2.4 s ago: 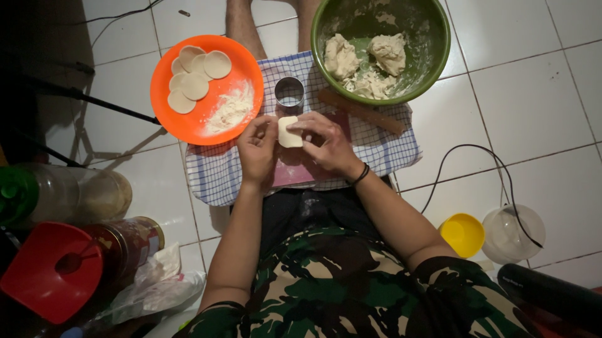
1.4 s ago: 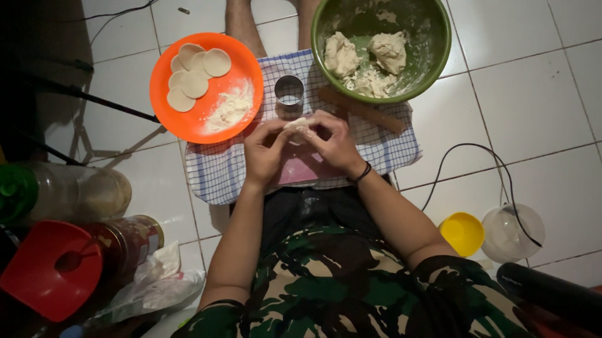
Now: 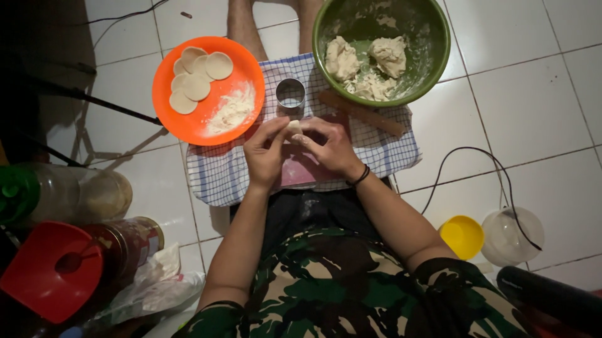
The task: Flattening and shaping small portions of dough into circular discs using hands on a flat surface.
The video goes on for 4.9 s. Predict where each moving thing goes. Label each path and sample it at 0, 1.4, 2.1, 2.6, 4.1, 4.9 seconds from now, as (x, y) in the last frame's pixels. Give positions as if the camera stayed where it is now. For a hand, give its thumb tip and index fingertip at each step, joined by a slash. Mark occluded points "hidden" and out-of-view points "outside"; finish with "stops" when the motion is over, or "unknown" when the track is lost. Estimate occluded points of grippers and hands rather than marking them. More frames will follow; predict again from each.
left hand: (290, 130)/(288, 120) (289, 127)/(285, 119) (291, 130)/(289, 120) (297, 133)/(287, 115) (292, 129)/(289, 118) (290, 129)/(280, 108)
right hand: (294, 139)/(294, 130) (297, 134)/(297, 129) (298, 132)/(299, 128) (297, 132)/(294, 121) (297, 133)/(294, 114) (297, 129)/(296, 112)

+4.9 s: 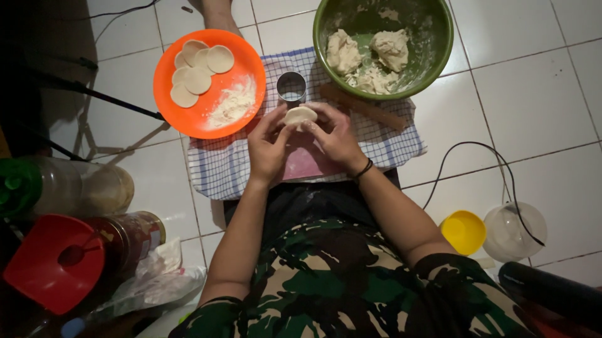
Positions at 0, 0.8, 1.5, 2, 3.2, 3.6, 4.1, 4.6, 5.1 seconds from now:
small piece of dough: (300, 117) (298, 123) (296, 125) (294, 125) (295, 129) (299, 121) (296, 127) (302, 130) (298, 127)
left hand: (292, 125)/(282, 103) (294, 124)/(287, 107) (296, 124)/(290, 108) (297, 125)/(290, 103) (289, 124)/(294, 117) (289, 121)/(295, 105) (296, 125)/(298, 108) (295, 127)/(302, 118) (296, 126)/(299, 123)
right hand: (299, 124)/(299, 107) (295, 127)/(296, 120) (301, 125)/(303, 106) (297, 130)/(297, 106) (291, 141)/(290, 106) (305, 123)/(308, 91) (297, 134)/(296, 101) (297, 141)/(296, 100) (292, 147)/(288, 105)

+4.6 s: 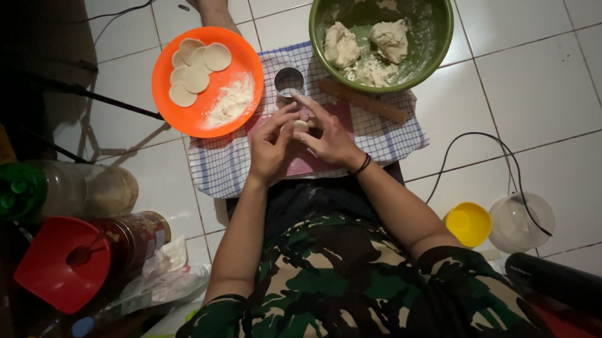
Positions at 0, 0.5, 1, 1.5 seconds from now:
small piece of dough: (300, 127) (296, 124) (296, 123) (291, 113)
left hand: (293, 124)/(300, 115) (294, 123)/(297, 120) (291, 121)/(290, 108) (280, 120)/(280, 110)
right hand: (296, 138)/(293, 97) (291, 144)/(286, 101) (293, 138)/(293, 96) (299, 127)/(308, 82)

